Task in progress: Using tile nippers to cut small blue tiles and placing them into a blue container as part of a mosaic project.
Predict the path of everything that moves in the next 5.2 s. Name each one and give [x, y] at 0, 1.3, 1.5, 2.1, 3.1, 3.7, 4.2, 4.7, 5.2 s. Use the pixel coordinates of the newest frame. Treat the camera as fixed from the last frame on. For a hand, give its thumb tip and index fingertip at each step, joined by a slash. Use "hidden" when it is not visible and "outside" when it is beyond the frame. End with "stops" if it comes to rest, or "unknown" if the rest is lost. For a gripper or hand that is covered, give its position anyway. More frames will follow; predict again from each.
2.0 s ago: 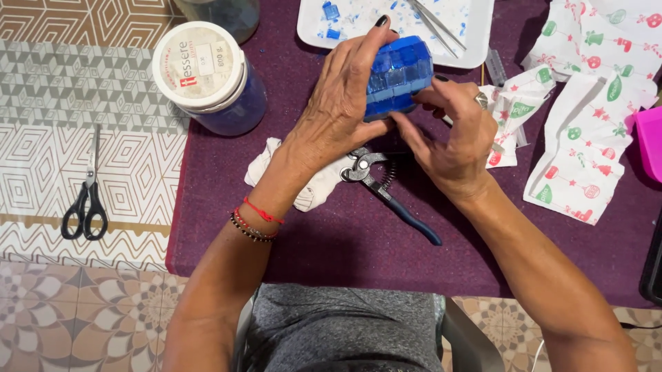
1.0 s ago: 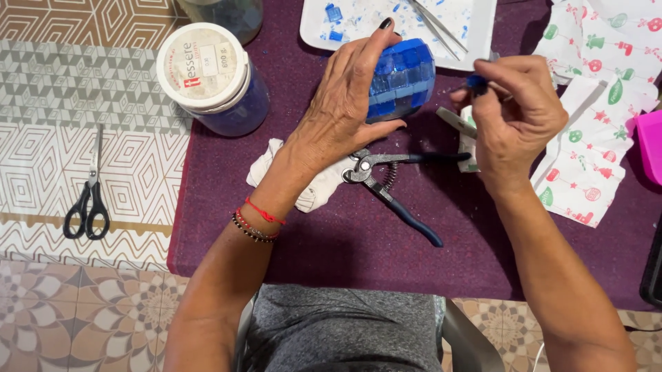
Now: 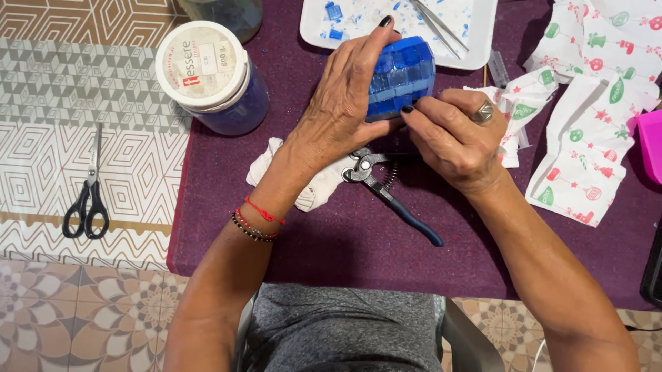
blue mosaic glass bowl: [395, 79] [395, 78] [395, 78] [396, 78] [396, 78] [397, 79] [396, 81] [397, 85] [392, 92]
small blue tile: [404, 105] [407, 103] [407, 103] [406, 105] [407, 104] [406, 105] [406, 106] [441, 104] [463, 88]
left hand: [398, 117]/[386, 30] [401, 123]/[385, 28] [400, 120]/[385, 28] [400, 118]/[385, 30] [399, 115]/[385, 30] [394, 118]/[387, 31] [401, 118]/[388, 30] [404, 135]/[405, 51] [390, 105]/[425, 108]
right hand: [410, 115]/[407, 114] [453, 97]/[440, 81] [424, 107]/[439, 102] [417, 102]/[416, 103] [411, 107]/[422, 95] [407, 105]/[406, 98] [424, 101]/[410, 95] [468, 104]/[449, 98] [486, 88]/[475, 77]

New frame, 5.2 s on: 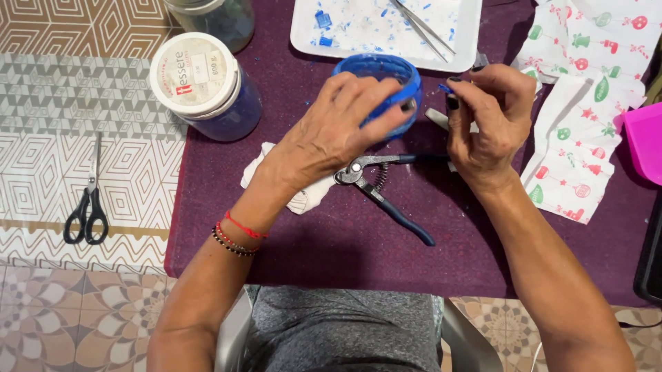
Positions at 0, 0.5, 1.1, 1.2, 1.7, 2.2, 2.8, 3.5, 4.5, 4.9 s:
blue mosaic glass bowl: [376, 95] [357, 82] stops
small blue tile: [445, 90] [418, 109] [407, 160] [402, 160] [384, 133] [361, 102] [341, 87] [355, 100] stops
blue-handled tile nippers: [380, 182] [380, 182] [380, 182] [380, 182] [380, 182] [380, 180] [402, 167] [400, 148] [378, 156] [378, 155]
left hand: [375, 108]/[407, 110] [361, 125]/[397, 110] [394, 159]/[400, 75] [388, 159]/[398, 84] [379, 142]/[365, 76] [360, 111]/[327, 51] [342, 98]/[323, 62] [349, 104]/[349, 96] stops
right hand: [466, 89]/[455, 79] [432, 112]/[424, 103] [422, 145]/[427, 160] [417, 143]/[417, 163] [414, 139]/[408, 116] [410, 240]/[407, 144] [445, 210]/[447, 176] [409, 205]/[388, 189] [385, 215]/[362, 200] [384, 213]/[365, 202]

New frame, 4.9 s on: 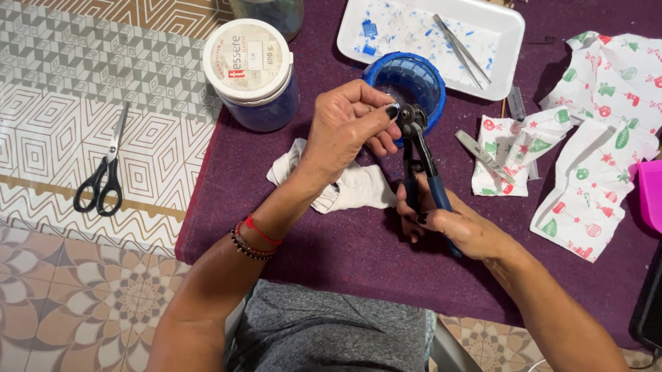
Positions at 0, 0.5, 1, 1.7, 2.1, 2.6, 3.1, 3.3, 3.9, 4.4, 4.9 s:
right hand: [416, 225]/[399, 211] [415, 221]/[398, 208] [417, 228]/[388, 203] [410, 223]/[389, 209] [410, 240]/[388, 214] [408, 231]/[390, 214] [410, 234]/[388, 211] [407, 234]/[386, 213] [411, 236]/[388, 210] [411, 235]/[388, 209] [409, 226]/[403, 220]

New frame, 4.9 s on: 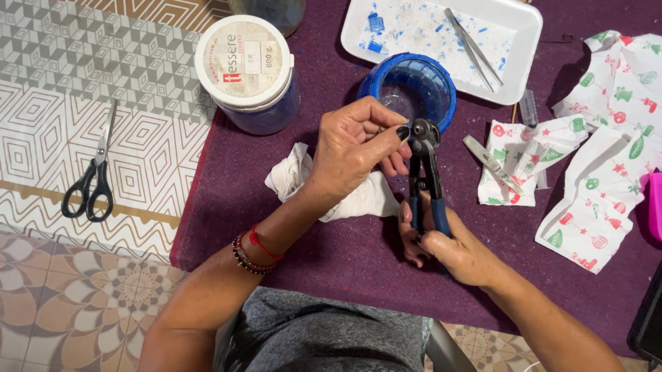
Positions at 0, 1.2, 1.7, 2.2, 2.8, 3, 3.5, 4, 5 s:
right hand: [413, 242]/[407, 236] [419, 249]/[395, 227] [413, 248]/[397, 236] [417, 250]/[392, 223] [417, 249]/[387, 218] [419, 249]/[390, 223] [421, 250]/[399, 230] [424, 254]/[405, 234] [416, 252]/[393, 227]

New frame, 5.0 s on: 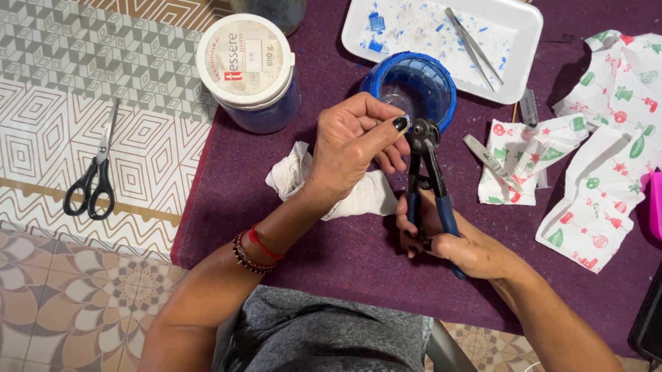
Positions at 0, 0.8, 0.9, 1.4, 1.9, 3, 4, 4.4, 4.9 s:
right hand: [416, 250]/[393, 225] [438, 243]/[400, 223] [433, 246]/[397, 228] [428, 246]/[398, 223] [429, 241]/[404, 226] [419, 250]/[406, 236] [428, 251]/[414, 239] [427, 244]/[418, 236] [422, 236]/[412, 234]

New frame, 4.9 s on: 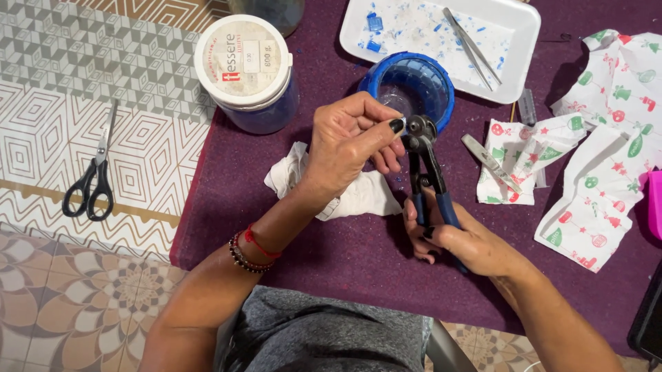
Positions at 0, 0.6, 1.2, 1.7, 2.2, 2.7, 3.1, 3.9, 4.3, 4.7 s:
right hand: [421, 236]/[411, 235] [426, 237]/[412, 234] [431, 246]/[405, 228] [420, 248]/[399, 234] [421, 246]/[403, 235] [416, 248]/[414, 245] [424, 245]/[419, 239] [419, 249]/[409, 241] [422, 242]/[417, 238] [420, 236]/[407, 225]

